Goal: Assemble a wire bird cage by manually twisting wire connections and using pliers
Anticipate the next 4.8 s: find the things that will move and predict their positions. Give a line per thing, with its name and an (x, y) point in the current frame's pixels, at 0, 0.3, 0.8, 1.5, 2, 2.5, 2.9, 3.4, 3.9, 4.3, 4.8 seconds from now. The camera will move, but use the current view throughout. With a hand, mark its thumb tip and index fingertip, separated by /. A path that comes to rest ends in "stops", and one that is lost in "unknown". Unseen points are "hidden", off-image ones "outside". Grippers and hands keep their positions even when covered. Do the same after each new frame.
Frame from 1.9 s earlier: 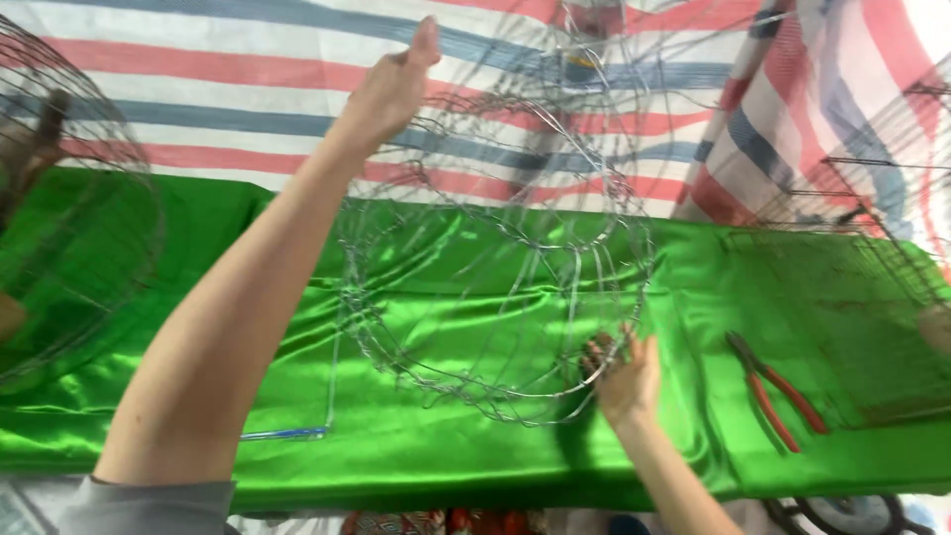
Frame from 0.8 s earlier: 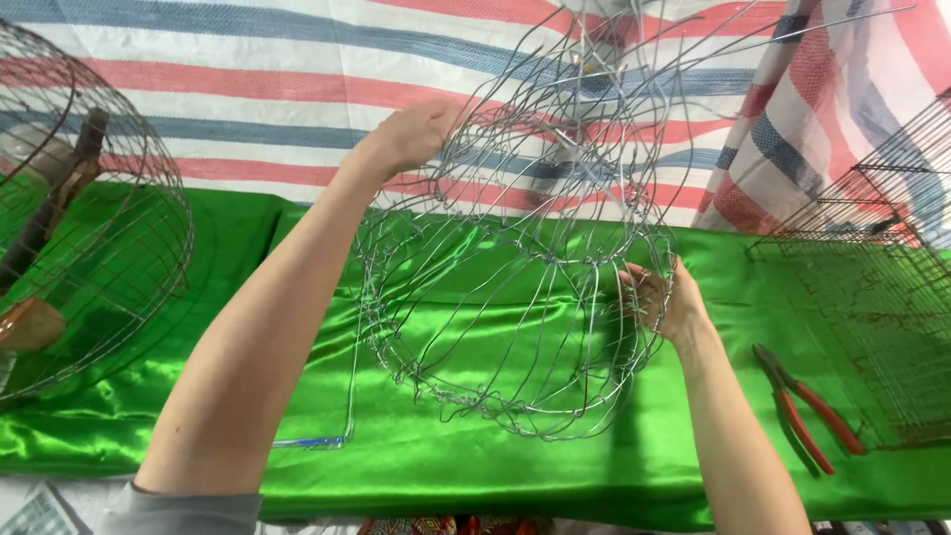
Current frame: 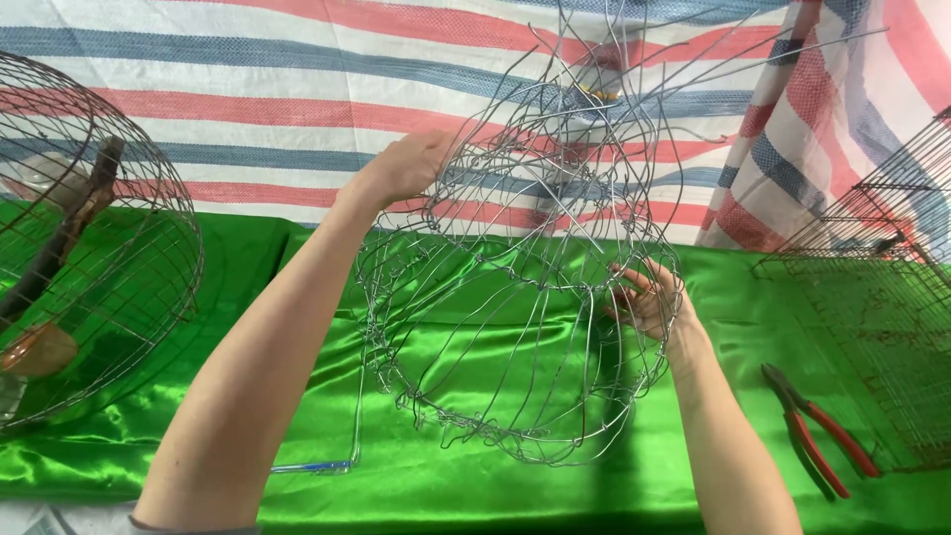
left hand: (465, 138)/(465, 153) (426, 113)/(421, 142) (361, 312)/(368, 296) (391, 308)/(382, 297) (394, 316)/(370, 297) (391, 317)/(379, 296) (390, 316)/(381, 297) (389, 318)/(381, 297) (394, 313)/(383, 293) (346, 296)/(346, 272) (330, 251)/(344, 238)
right hand: (650, 260)/(618, 266) (643, 264)/(617, 267) (644, 266)/(617, 270) (641, 259)/(614, 264) (645, 260)/(615, 266) (656, 261)/(623, 266) (657, 263)/(622, 266) (666, 264)/(621, 270) (673, 269)/(623, 272) (714, 282)/(674, 281) (663, 376)/(657, 357)

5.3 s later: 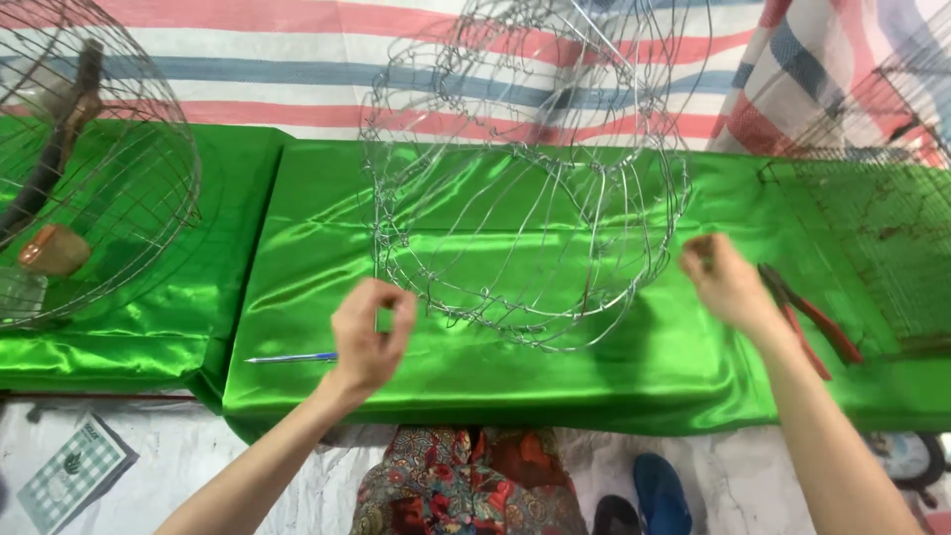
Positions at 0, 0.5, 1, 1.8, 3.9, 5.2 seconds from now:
unfinished silver wire cage frame: (535, 149) (535, 149) (531, 160) (525, 159) (531, 158) (518, 124)
left hand: (406, 299)/(408, 301) (352, 121)/(336, 105) (338, 112)/(354, 118) (360, 49)/(388, 80) (300, 11)/(311, 30) (364, 267)/(408, 270)
right hand: (682, 261)/(689, 248) (738, 108)/(691, 122) (683, 113)/(636, 132) (688, 163)/(666, 164) (675, 288)/(679, 273) (609, 250)/(570, 256)

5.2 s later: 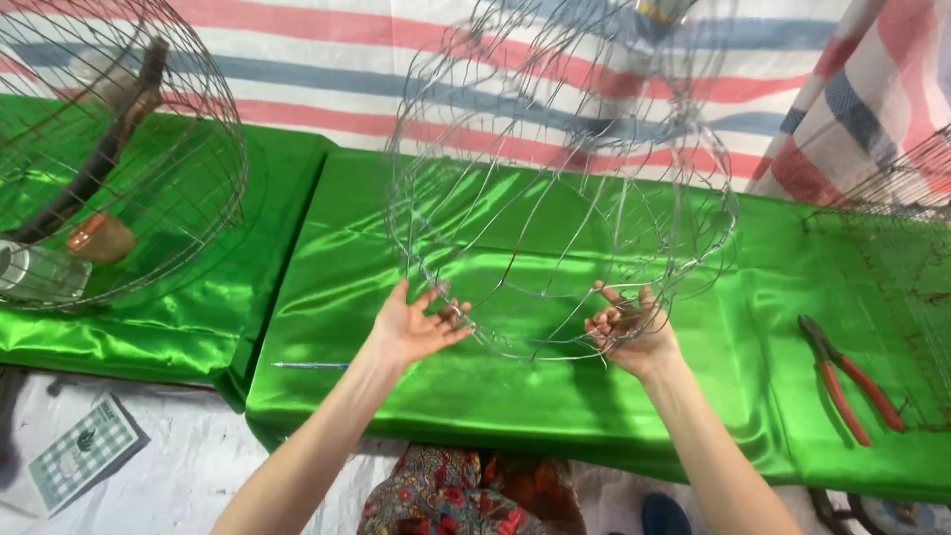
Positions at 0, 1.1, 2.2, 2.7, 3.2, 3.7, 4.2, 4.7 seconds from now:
unfinished silver wire cage frame: (565, 156) (561, 175) (560, 178) (561, 175) (564, 179) (565, 183) (566, 180) (556, 187)
left hand: (400, 283)/(442, 290) (415, 293)/(430, 301) (408, 288)/(428, 294) (411, 297)/(424, 294) (409, 303)/(421, 298) (404, 298)/(417, 300) (405, 292)/(419, 294) (377, 270)/(406, 283)
right hand: (644, 290)/(603, 291) (630, 276)/(623, 285) (630, 280)/(611, 288) (635, 274)/(618, 281) (635, 267)/(628, 273) (640, 266)/(641, 276) (633, 270)/(624, 271) (645, 260)/(615, 265)

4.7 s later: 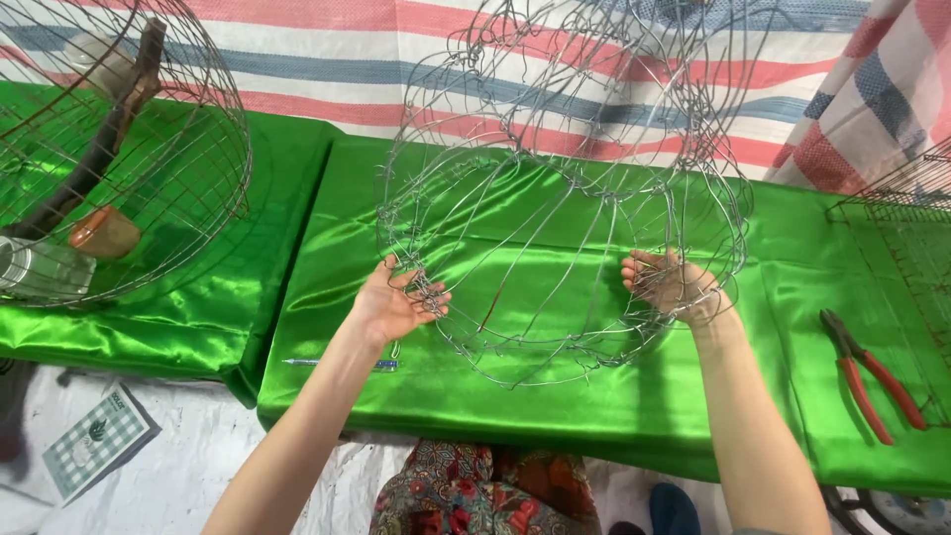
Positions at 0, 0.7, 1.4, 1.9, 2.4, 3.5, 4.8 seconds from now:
unfinished silver wire cage frame: (572, 171) (585, 185) (591, 188) (598, 191) hidden (585, 185) (593, 165)
left hand: (390, 258)/(419, 272) (376, 232)/(381, 237) unknown
right hand: (664, 246)/(631, 251) (732, 243)/(685, 241) (673, 398)/(653, 388) (579, 379)/(550, 376) (571, 396)/(555, 422) (529, 380)/(510, 359) (534, 366)/(528, 358)

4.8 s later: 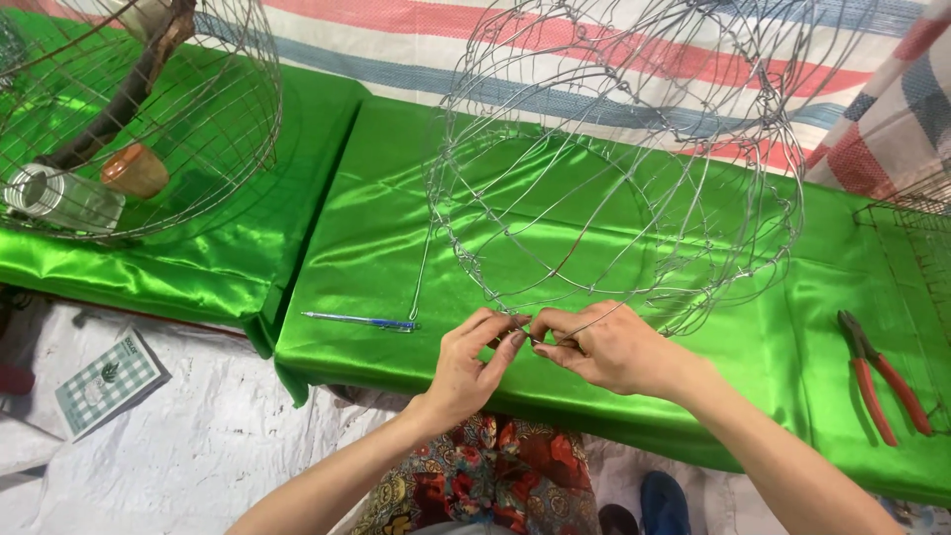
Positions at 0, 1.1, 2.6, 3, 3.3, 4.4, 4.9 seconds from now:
unfinished silver wire cage frame: (627, 152) (612, 157) (615, 151) (616, 152) (612, 154) (617, 158) (603, 159)
left hand: (519, 333)/(529, 321) (501, 324)/(514, 340) (504, 335)/(507, 352) (504, 333)/(507, 352) (493, 326)/(508, 340) (495, 325)/(507, 333) (449, 303)/(452, 293)
right hand: (546, 352)/(540, 343) (529, 352)/(519, 339) (515, 360)/(527, 357) (514, 360)/(530, 360) (516, 353)/(516, 354) (619, 401)/(592, 355) (549, 362)/(539, 304)

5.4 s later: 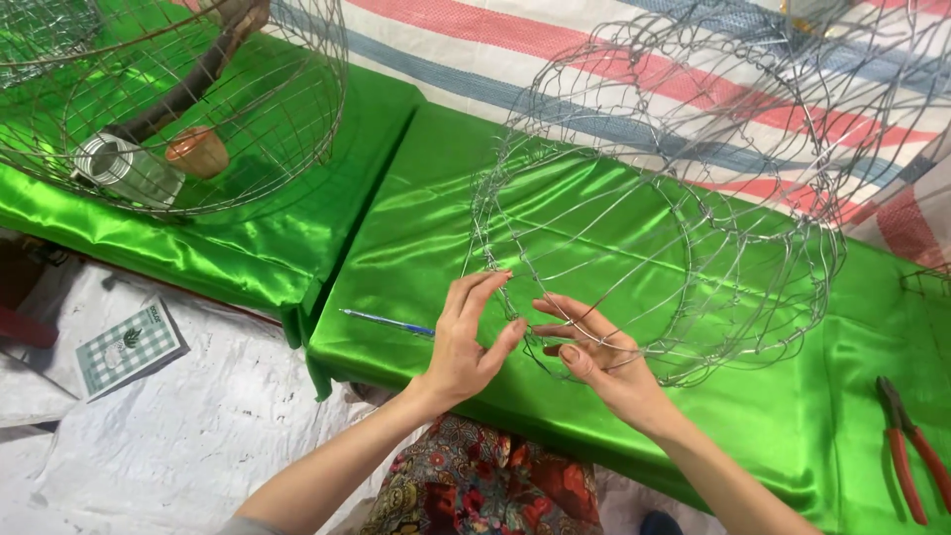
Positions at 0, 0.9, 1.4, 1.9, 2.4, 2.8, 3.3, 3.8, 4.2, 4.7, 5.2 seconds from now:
unfinished silver wire cage frame: (666, 196) (669, 196) (672, 196) (675, 199) (685, 195) (684, 195) (679, 195) (670, 191) (669, 192) (682, 188) (693, 188)
left hand: (520, 319)/(508, 272) (523, 317)/(511, 281) (520, 313)/(511, 279) (516, 322)/(504, 281) (522, 321)/(507, 279) (513, 320)/(500, 277) (513, 324)/(501, 276) (496, 299)/(498, 282) (493, 290)/(497, 283) (600, 279)/(587, 251) (636, 241)/(635, 239)
right hand: (559, 351)/(551, 292) (558, 331)/(533, 300) (557, 334)/(535, 300) (622, 436)/(595, 376) (910, 312)/(917, 278) (898, 270)/(834, 245) outside (715, 227)/(711, 191) (690, 238)/(702, 206) (694, 224)/(708, 209) (722, 220)/(709, 219)

